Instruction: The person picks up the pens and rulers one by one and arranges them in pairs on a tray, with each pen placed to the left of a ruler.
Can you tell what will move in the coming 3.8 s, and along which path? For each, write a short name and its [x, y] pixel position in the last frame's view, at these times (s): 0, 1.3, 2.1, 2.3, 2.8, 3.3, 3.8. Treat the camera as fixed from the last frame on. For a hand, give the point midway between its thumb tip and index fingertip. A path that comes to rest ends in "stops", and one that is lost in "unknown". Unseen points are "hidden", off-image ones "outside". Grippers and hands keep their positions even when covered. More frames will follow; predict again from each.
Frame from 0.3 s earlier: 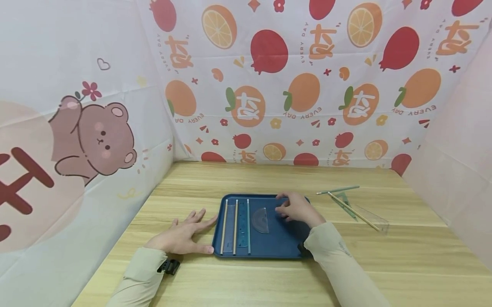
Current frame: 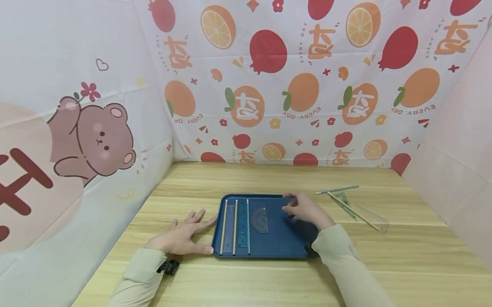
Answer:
right hand: [270, 204] [312, 190] [328, 193] [330, 194] [334, 199] [335, 202] [336, 207]

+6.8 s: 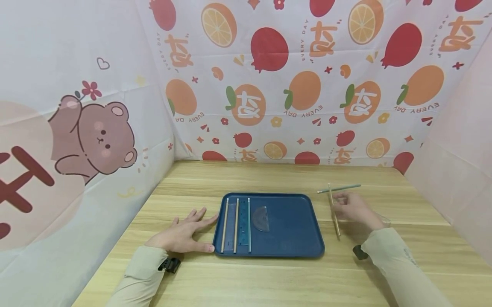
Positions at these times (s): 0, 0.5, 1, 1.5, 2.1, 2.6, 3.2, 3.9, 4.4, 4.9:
tan wooden pencil: [334, 211] [325, 212] [318, 211] [312, 212] [300, 214] [292, 216] [283, 222] [275, 223] [272, 224] [271, 224]
right hand: [321, 203] [312, 202] [304, 202] [297, 202] [286, 203] [277, 208] [269, 213] [260, 216] [256, 217] [254, 216]

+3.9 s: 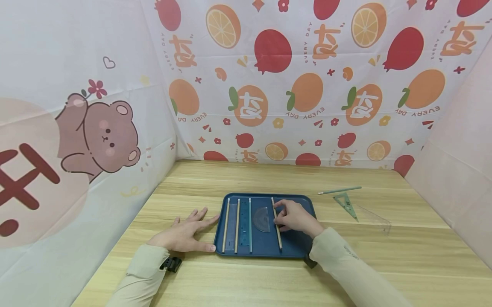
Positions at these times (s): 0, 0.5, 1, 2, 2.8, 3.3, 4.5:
right hand: [261, 216] [257, 217] [256, 216] [255, 218] [256, 217] [261, 215] [280, 210]

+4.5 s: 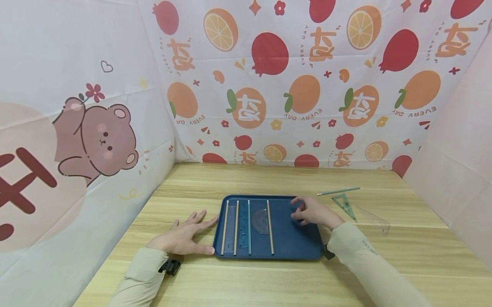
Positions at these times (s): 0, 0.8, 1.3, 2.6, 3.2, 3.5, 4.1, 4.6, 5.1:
right hand: [279, 212] [297, 203] [312, 201] [351, 209] [363, 218] [367, 220] stops

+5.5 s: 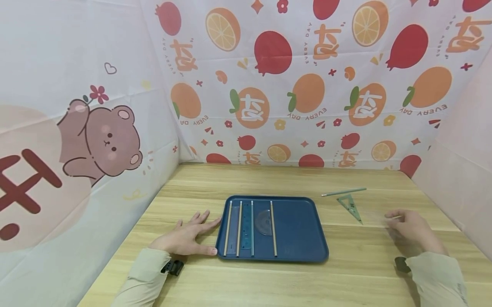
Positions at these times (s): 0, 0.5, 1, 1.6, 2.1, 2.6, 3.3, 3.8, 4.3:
clear colorless triangle ruler: [384, 222] [384, 221] [380, 219] [367, 215] [351, 209] [338, 210] [328, 210] [321, 211] [311, 213]
right hand: [377, 220] [376, 218] [373, 215] [362, 211] [347, 210] [334, 210] [324, 211] [317, 211] [306, 214]

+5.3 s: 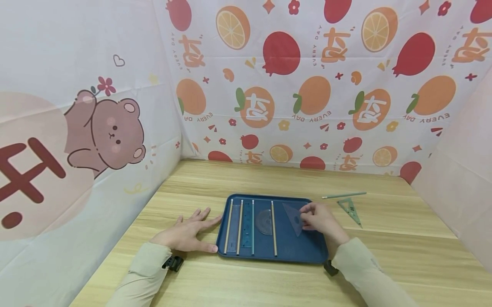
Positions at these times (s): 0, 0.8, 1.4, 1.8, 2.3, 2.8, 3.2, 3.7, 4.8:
clear colorless triangle ruler: [295, 217] [287, 223] [284, 227] [281, 229] stops
right hand: [289, 217] [281, 225] [279, 228] [278, 229] [277, 231] [276, 233] [278, 230] [285, 220] [317, 194]

